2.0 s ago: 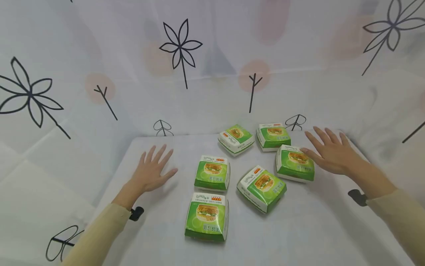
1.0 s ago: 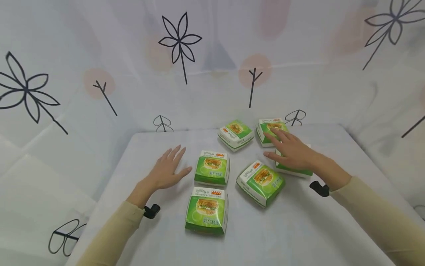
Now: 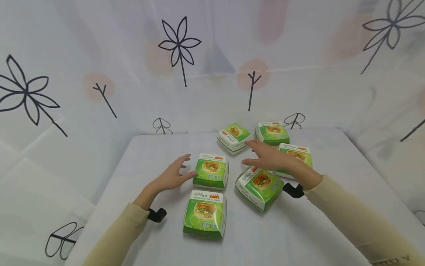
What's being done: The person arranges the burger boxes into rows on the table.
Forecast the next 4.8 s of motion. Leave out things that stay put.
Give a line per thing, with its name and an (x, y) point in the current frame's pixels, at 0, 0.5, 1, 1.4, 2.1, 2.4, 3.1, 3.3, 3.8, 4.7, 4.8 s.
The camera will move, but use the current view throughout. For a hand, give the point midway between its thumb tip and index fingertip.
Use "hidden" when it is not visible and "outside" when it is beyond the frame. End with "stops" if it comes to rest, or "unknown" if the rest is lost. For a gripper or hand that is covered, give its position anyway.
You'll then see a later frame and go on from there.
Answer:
left hand: (200, 164) (203, 166) (204, 164) (201, 161) (204, 156) (202, 162) (202, 162) (203, 166) (203, 160) stops
right hand: (250, 151) (235, 156) (228, 168) (232, 169) (230, 167) (227, 154) (229, 157) (228, 159) (230, 164) (230, 162) (228, 161)

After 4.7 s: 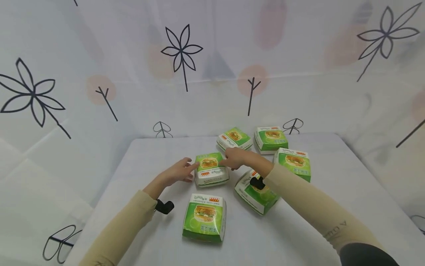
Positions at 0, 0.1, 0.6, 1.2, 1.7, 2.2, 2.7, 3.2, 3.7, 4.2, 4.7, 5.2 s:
green and white burger box: (211, 169) (211, 170) (210, 169) (205, 158) (195, 144) stops
left hand: (201, 163) (201, 165) (204, 165) (199, 155) (190, 142) (190, 140) (190, 142) (183, 142) (185, 155) (195, 185) (202, 197) (199, 197)
right hand: (229, 166) (228, 164) (229, 169) (219, 161) (211, 149) (210, 145) (211, 143) (212, 141) (217, 148) (218, 178) (218, 203) (214, 193)

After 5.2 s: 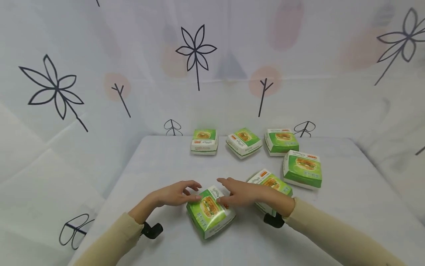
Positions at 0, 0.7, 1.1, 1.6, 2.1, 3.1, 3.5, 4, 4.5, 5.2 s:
green and white burger box: (211, 211) (209, 208) (209, 208) (211, 206) (211, 203) (210, 181) (209, 173) (202, 168) (198, 168) (196, 171)
left hand: (207, 195) (207, 192) (203, 198) (204, 196) (205, 191) (206, 166) (204, 158) (199, 154) (195, 156) (190, 155)
right hand: (223, 192) (224, 194) (223, 193) (226, 194) (227, 201) (227, 179) (224, 171) (215, 169) (211, 170) (215, 170)

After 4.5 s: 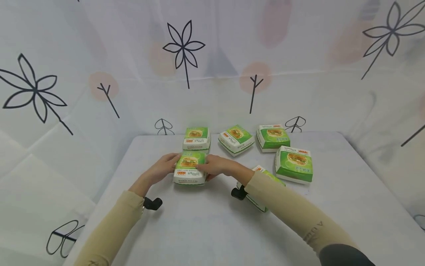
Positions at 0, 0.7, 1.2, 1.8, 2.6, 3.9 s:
left hand: (187, 155) (182, 155) (192, 144) (220, 133) (234, 125) (234, 139)
right hand: (203, 169) (208, 169) (225, 160) (249, 152) (257, 140) (253, 141)

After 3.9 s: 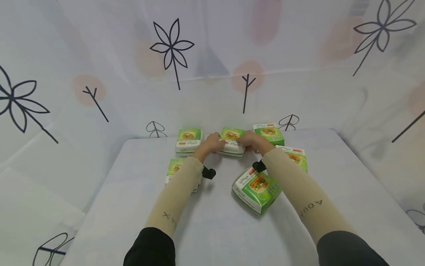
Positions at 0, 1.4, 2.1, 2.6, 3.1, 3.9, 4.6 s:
left hand: (228, 140) (226, 132) (243, 169) (250, 179) (247, 186) (250, 176) (253, 172)
right hand: (247, 141) (245, 132) (275, 172) (276, 187) (274, 179) (273, 178) (276, 188)

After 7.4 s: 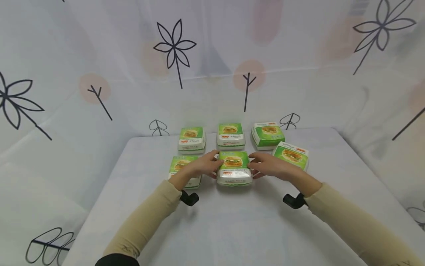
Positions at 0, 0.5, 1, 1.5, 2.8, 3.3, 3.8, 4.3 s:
green and white burger box: (290, 159) (290, 159) (289, 162) (288, 161) (290, 167) (291, 168) stops
left hand: (231, 158) (225, 160) (232, 144) unknown
right hand: (254, 162) (249, 162) (265, 149) (282, 120) (287, 129) (290, 135) (283, 129) (286, 127)

